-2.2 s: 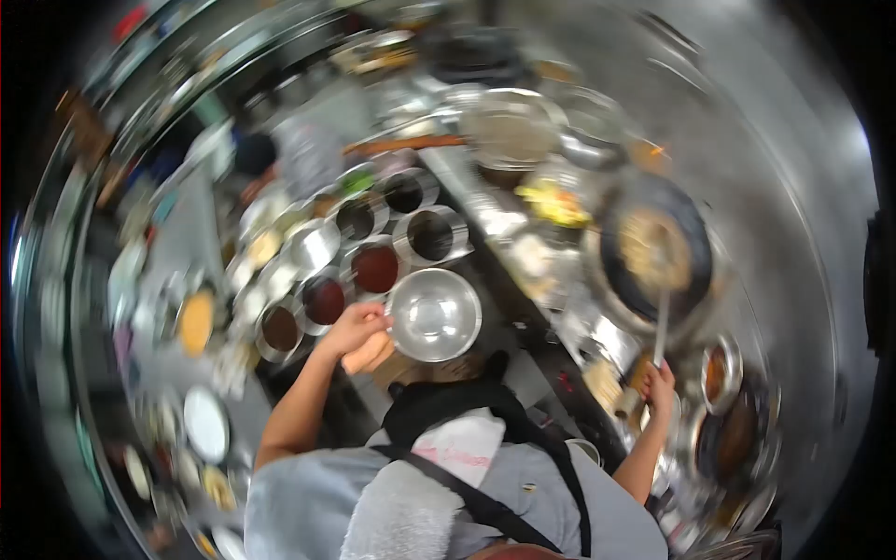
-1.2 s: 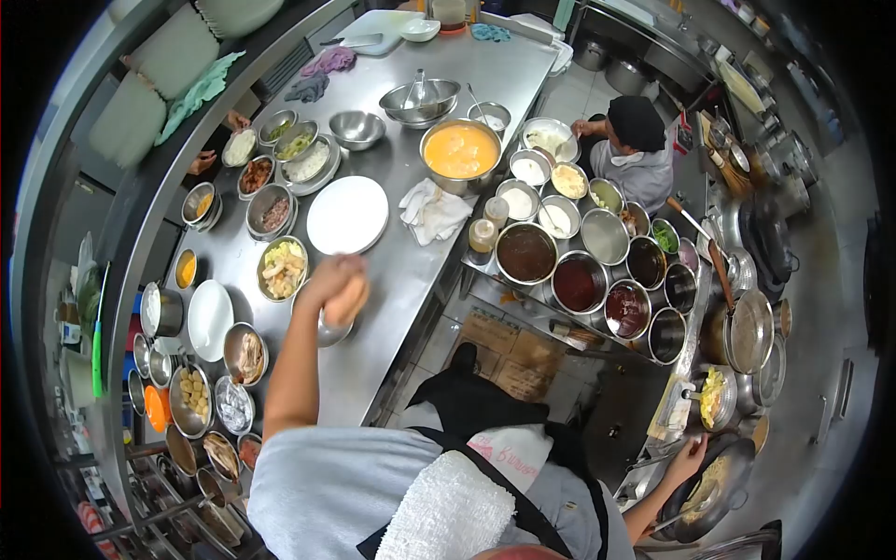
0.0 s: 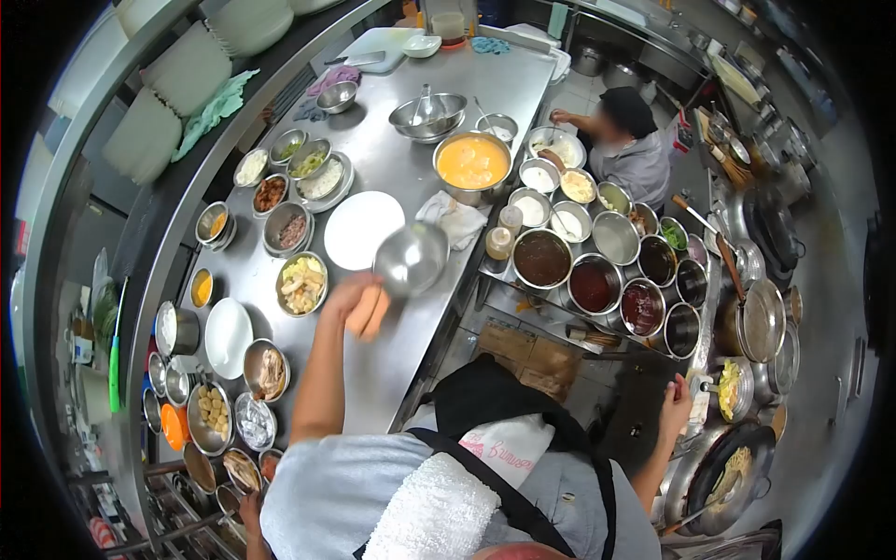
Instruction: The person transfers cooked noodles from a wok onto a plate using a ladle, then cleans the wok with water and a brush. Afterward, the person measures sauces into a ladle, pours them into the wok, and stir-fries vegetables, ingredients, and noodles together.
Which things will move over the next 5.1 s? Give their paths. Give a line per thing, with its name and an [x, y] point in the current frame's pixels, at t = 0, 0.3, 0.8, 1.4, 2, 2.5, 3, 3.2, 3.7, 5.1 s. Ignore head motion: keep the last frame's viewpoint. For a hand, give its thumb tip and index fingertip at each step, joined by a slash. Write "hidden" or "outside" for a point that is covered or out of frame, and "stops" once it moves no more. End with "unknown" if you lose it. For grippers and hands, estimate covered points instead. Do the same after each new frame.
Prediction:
empty steel bowl: [412, 258] [401, 150] [401, 150] hidden hidden hidden hidden hidden hidden hidden
orange cloth: [368, 312] [389, 249] [426, 241] [715, 393] [726, 382] [718, 382] [769, 403] [765, 445] [760, 463] [742, 421]
long steel ladle with wooden grip: [700, 510] [700, 510] [700, 510] [712, 512] [720, 512] [735, 520] [719, 506] [703, 524] [709, 550] [714, 536]
perforated steel skimmer: [734, 391] [734, 391] [734, 391] [734, 391] [737, 395] [733, 396] [774, 421] [770, 454] [777, 465] [734, 390]
chopped cabbage and carrot mix: [728, 391] [728, 391] [728, 391] [728, 391] [738, 399] [743, 402] [785, 437] [782, 470] [757, 503] [757, 503]
yellow noodles: [731, 476] [731, 476] [731, 476] [731, 476] [731, 476] [731, 476] [731, 476] [715, 482] [712, 475] [712, 475]
left hand: [378, 275]/[377, 281] [398, 215]/[397, 227] [435, 210]/[444, 206] [729, 391]/[728, 375] [739, 378]/[724, 388] [724, 386]/[715, 381] [771, 409]/[762, 405] [763, 452]/[759, 445] [753, 459]/[764, 453] [743, 427]/[737, 428]
right hand: [674, 385]/[679, 376] [670, 414]/[676, 406] [668, 462]/[676, 456] [671, 525]/[677, 529] [684, 525]/[686, 523] [704, 518]/[704, 518] [676, 536]/[685, 535] [658, 538]/[663, 541] outside [657, 558]/outside

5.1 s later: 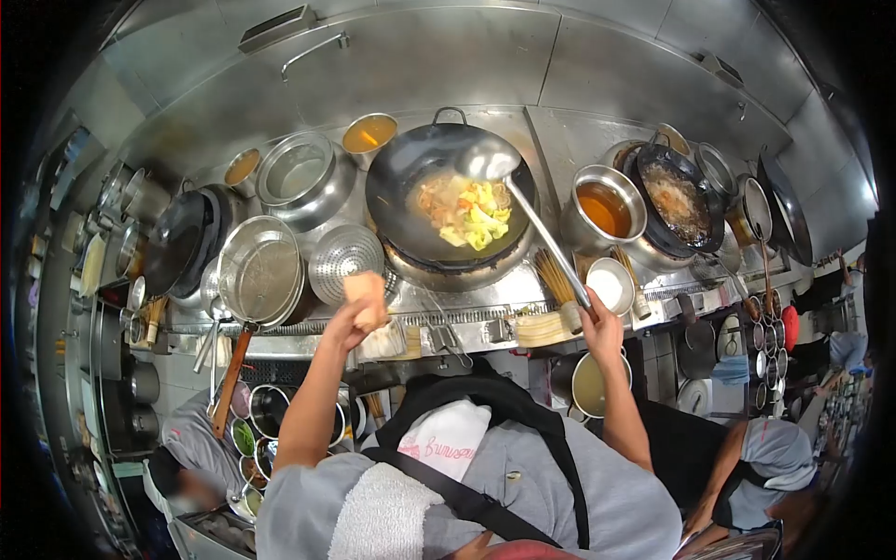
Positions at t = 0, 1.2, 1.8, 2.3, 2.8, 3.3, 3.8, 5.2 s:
orange cloth: [365, 298] [447, 310] [452, 284] [449, 274] [445, 401] [413, 480] outside outside
long steel ladle with wooden grip: [535, 224] [511, 250] [513, 265] [518, 254] [406, 289] [370, 333] stops
chopped cabbage and carrot mix: [469, 213] [468, 188] [467, 232] hidden hidden hidden hidden hidden
yellow noodles: [445, 203] [430, 188] [455, 200] stops
left hand: [371, 301]/[377, 291] [439, 288]/[442, 302] [444, 265]/[446, 275] [445, 255]/[450, 261] [441, 382]/[458, 385] [386, 484]/[393, 463] outside outside
right hand: [583, 313]/[589, 289] [564, 312]/[560, 286] [577, 325]/[571, 296] [565, 348]/[564, 320] [471, 364]/[458, 351] [399, 431]/[391, 415] outside/[358, 554] [245, 428]/[243, 418]

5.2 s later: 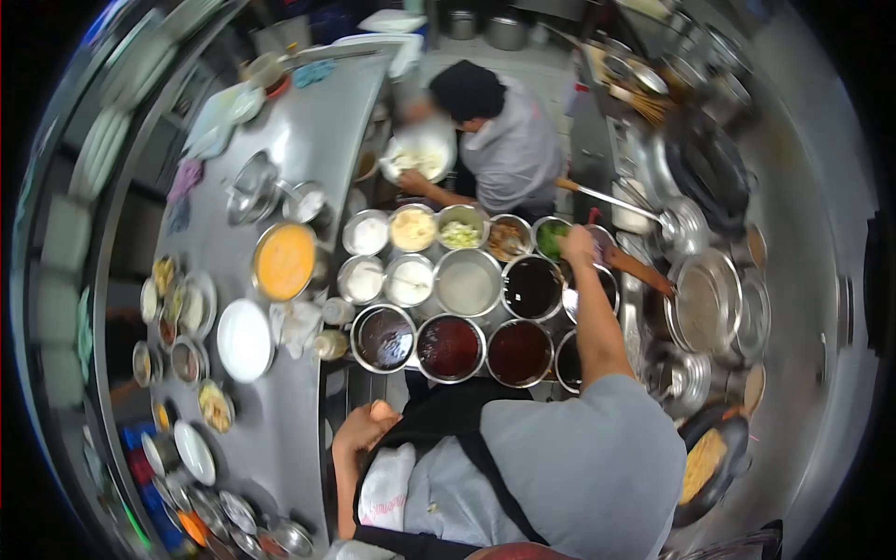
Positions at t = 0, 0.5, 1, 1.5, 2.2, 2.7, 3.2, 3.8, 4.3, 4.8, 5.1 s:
orange cloth: [382, 412] [347, 409] [414, 427] [476, 462] [587, 495] [647, 466] [655, 468] [630, 471] [664, 493] [652, 505] [641, 496]
long steel ladle with wooden grip: [655, 388] [655, 388] [655, 388] [655, 388] [655, 388] [655, 388] [665, 457] [683, 511] [649, 514] [645, 517] [654, 512]
black wok: [707, 465] [707, 465] [707, 465] [707, 465] [707, 465] [707, 465] [707, 465] [707, 465] [698, 467] stops
yellow noodles: [701, 466] [701, 466] [701, 466] [701, 466] [701, 466] [701, 466] [701, 466] [701, 466] [691, 495] [700, 500] [707, 486]
handful of green scallions: [557, 239] [557, 246] [662, 405] outside [715, 494] [715, 494] [715, 494] [715, 494] hidden hidden hidden
left hand: [401, 418]/[387, 415] [363, 424]/[355, 412] [409, 452]/[414, 428] [477, 488]/[476, 457] [589, 516]/[584, 487] [642, 489]/[643, 463] [681, 457]/[663, 471] [640, 472]/[638, 471] [680, 491]/[672, 492] [668, 500]/[663, 498] [660, 491]/[650, 490]
right hand: [558, 238]/[567, 235] [570, 249]/[565, 246] [507, 432]/[506, 426] outside [739, 505]/[742, 501] [614, 464]/[605, 458] [612, 508]/[612, 500] [657, 535]/[661, 530] outside/[631, 559] outside outside

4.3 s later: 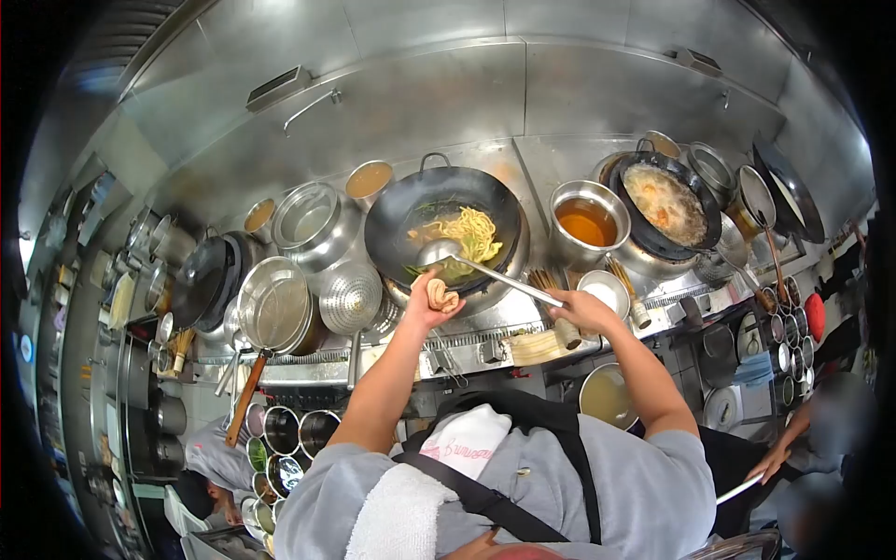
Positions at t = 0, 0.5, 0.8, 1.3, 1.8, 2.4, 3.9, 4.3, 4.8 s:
orange cloth: [441, 295] [439, 323] [438, 336] [427, 316] [431, 315] [450, 444] outside stops
long steel ladle with wooden grip: [498, 277] [482, 300] [488, 276] [494, 309] [494, 298] [519, 276] [507, 267] stops
black wok: [442, 228] [440, 242] [434, 245] [432, 240] [439, 239] [442, 230] stops
yellow noodles: [462, 232] [445, 233] [438, 223] [436, 250] [442, 238] stops
left hand: [434, 274]/[442, 281] [433, 300]/[424, 316] [429, 313]/[427, 329] [423, 295]/[413, 315] [424, 293]/[415, 314] [459, 447]/[469, 461] [553, 552]/[550, 559] [560, 554]/outside [567, 549]/[564, 556]
right hand: [549, 311]/[545, 290] [552, 349]/[542, 326] [537, 321]/[536, 300] [552, 359]/[548, 334] [551, 368]/[548, 343] [586, 349]/[587, 332] [591, 454]/[582, 457] [581, 463]/[574, 465] [583, 446]/[579, 446]

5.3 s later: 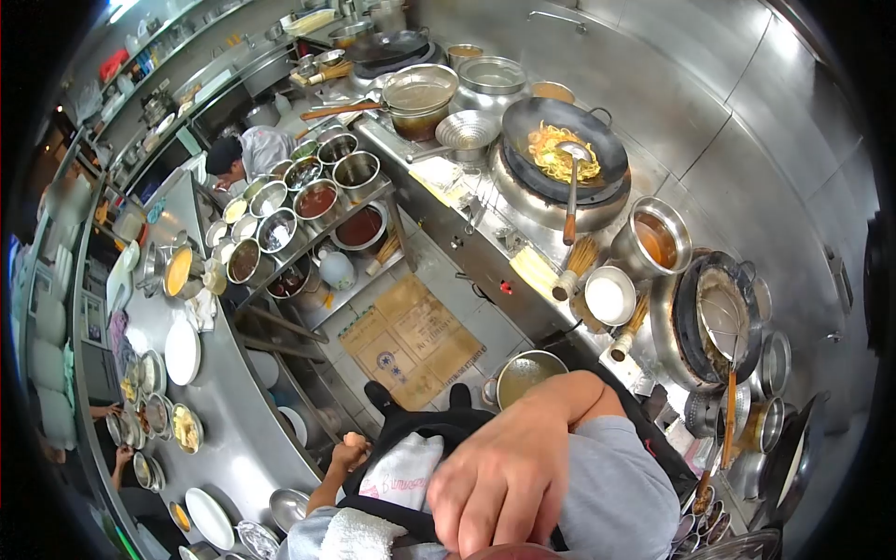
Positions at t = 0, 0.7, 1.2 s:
orange cloth: [354, 442] [342, 428] [352, 426]
right hand: [524, 546]/[496, 545] [547, 535]/[526, 525] [476, 535]/[461, 539]

